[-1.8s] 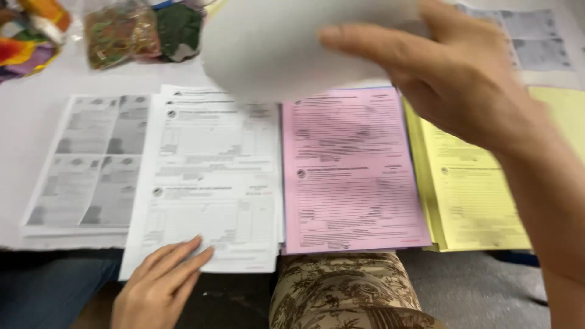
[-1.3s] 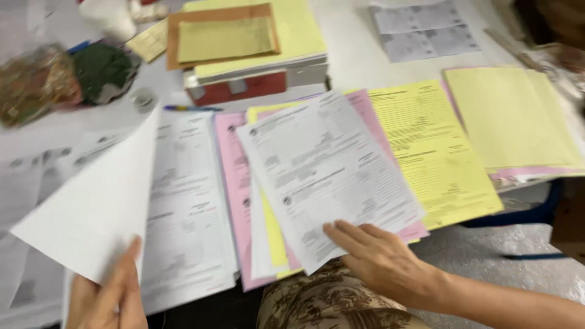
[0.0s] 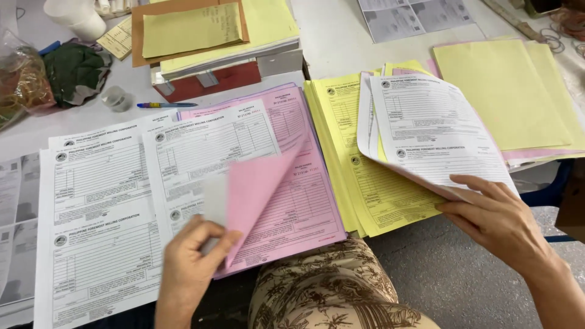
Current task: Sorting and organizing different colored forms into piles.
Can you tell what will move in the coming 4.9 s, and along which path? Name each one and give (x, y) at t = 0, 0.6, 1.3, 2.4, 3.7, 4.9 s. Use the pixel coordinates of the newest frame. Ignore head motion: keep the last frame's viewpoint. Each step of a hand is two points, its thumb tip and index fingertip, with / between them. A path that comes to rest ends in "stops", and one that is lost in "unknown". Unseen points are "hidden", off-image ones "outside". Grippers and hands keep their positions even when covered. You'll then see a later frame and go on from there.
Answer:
bundle of white, pink and yellow forms: (434, 137) (474, 72) (370, 129) (395, 138) (431, 46) (505, 98)
white printed form: (215, 160) (318, 155) hidden hidden hidden hidden
pink printed form: (265, 192) (387, 119) hidden hidden hidden hidden
left hand: (236, 239)/(233, 248) (344, 225)/(364, 205) (273, 207)/(297, 168) (287, 228)/(287, 197) (346, 53)/(328, 26) (354, 247)/(341, 199)
right hand: (448, 220)/(446, 207) (495, 114)/(504, 48) (404, 178)/(385, 167) (436, 202)/(434, 197) (540, 56)/(556, 34) (480, 196)/(478, 178)

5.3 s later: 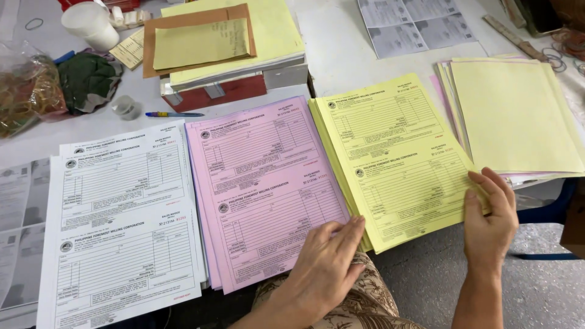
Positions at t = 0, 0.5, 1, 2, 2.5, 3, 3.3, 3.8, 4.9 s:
bundle of white, pink and yellow forms: hidden hidden (106, 233) (169, 98) (306, 187) (457, 87) (457, 146) (432, 155) (118, 115)
left hand: (366, 271)/(361, 221) (308, 283)/(321, 241) outside/(50, 317) (96, 319)/(93, 309) (100, 295)/(97, 304) (138, 307)/(137, 304) (155, 305)/(151, 301) (147, 302)/(143, 298) (123, 325)/(123, 303)
right hand: (469, 191)/(469, 178) (460, 186)/(465, 170) (123, 326)/(116, 287) (240, 177)/(211, 154) (304, 268)/(301, 262) (439, 205)/(435, 196) (442, 247)/(441, 232) (466, 226)/(462, 220) (196, 124)/(142, 101)

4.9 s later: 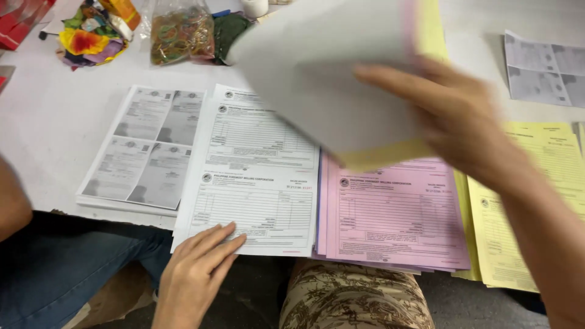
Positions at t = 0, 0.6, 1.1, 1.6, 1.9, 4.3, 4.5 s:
bundle of white, pink and yellow forms: (338, 78) (424, 205) (416, 182) (495, 201) (542, 212) hidden hidden
white printed form: hidden (254, 177) (258, 114) (358, 183) (352, 172) hidden hidden
left hand: (234, 257)/(240, 238) (232, 252)/(233, 243) (265, 199)/(285, 182) (362, 252)/(371, 246) (360, 248)/(350, 245) (242, 240)/(246, 215) (230, 220)/(231, 210)
right hand: (398, 106)/(371, 72) (418, 285)/(416, 269) (426, 234)/(435, 244) unknown

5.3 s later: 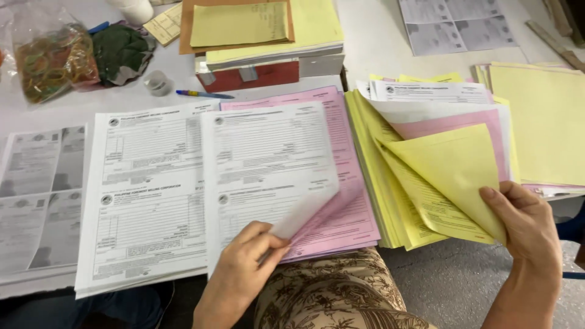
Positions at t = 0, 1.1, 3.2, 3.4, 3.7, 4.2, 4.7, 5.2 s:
bundle of white, pink and yellow forms: (443, 155) (433, 156) hidden (456, 133) (455, 140) (454, 144) (453, 138) (538, 66)
white printed form: (270, 178) (341, 178) hidden hidden hidden hidden hidden hidden
white printed form: (146, 196) (146, 196) (16, 162) (201, 173) (236, 187) (273, 194) (247, 161) (361, 134)
pink printed form: hidden hidden (317, 158) (317, 158) (317, 158) (317, 158) (301, 189) hidden
left hand: (289, 254)/(286, 249) (387, 240)/(392, 234) (67, 213)/outside (253, 222)/(279, 192) (296, 249)/(310, 231) (299, 264)/(301, 254) (269, 212)/(261, 215) (398, 210)/(407, 207)
right hand: (488, 191)/(485, 190) (440, 265)/(442, 218) unknown

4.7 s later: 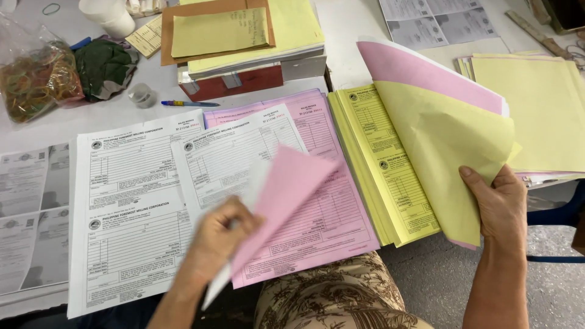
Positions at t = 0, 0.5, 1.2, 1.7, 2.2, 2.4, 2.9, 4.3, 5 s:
bundle of white, pink and yellow forms: (441, 137) (522, 64) (407, 112) (406, 111) (452, 37) (429, 95) (436, 60) (421, 111) (421, 111)
white printed form: (233, 174) (351, 140) (373, 171) hidden hidden hidden hidden hidden hidden
left hand: (258, 224)/(250, 228) (387, 215)/(396, 211) (428, 204)/(416, 202) (391, 184)/(391, 150) (330, 84)/(310, 31) (344, 108)/(344, 82) (323, 77)/(306, 51) (132, 262)/(118, 249) (104, 310)/(77, 303)
right hand: (465, 169)/(468, 159) (582, 85)/(554, 61) (484, 162)/(451, 150) (480, 150)/(470, 141) (527, 85)/outside (501, 95)/(537, 64) (515, 75)/(548, 49) (280, 144)/(272, 140) (123, 268)/(130, 260)

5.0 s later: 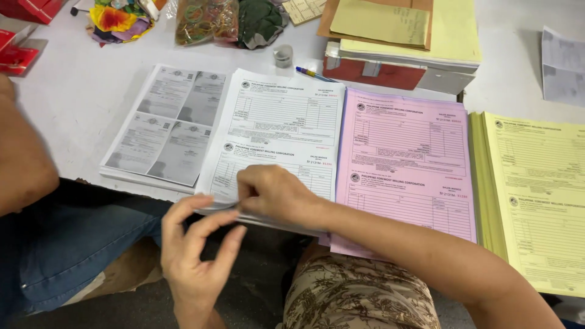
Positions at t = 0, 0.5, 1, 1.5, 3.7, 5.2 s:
bundle of white, pink and yellow forms: (274, 146) (425, 65) (449, 187) (445, 182) outside (501, 77)
white printed form: hidden (265, 150) (252, 140) (351, 141) hidden hidden
left hand: (240, 229)/(227, 214) (245, 218)/(248, 206) (218, 186)/(212, 183) (370, 219)/(377, 202) unknown
right hand: (244, 202)/(251, 198) (436, 139)/(441, 114) (410, 261)/(407, 247) (443, 211)/(439, 209) outside (455, 162)/(433, 152)

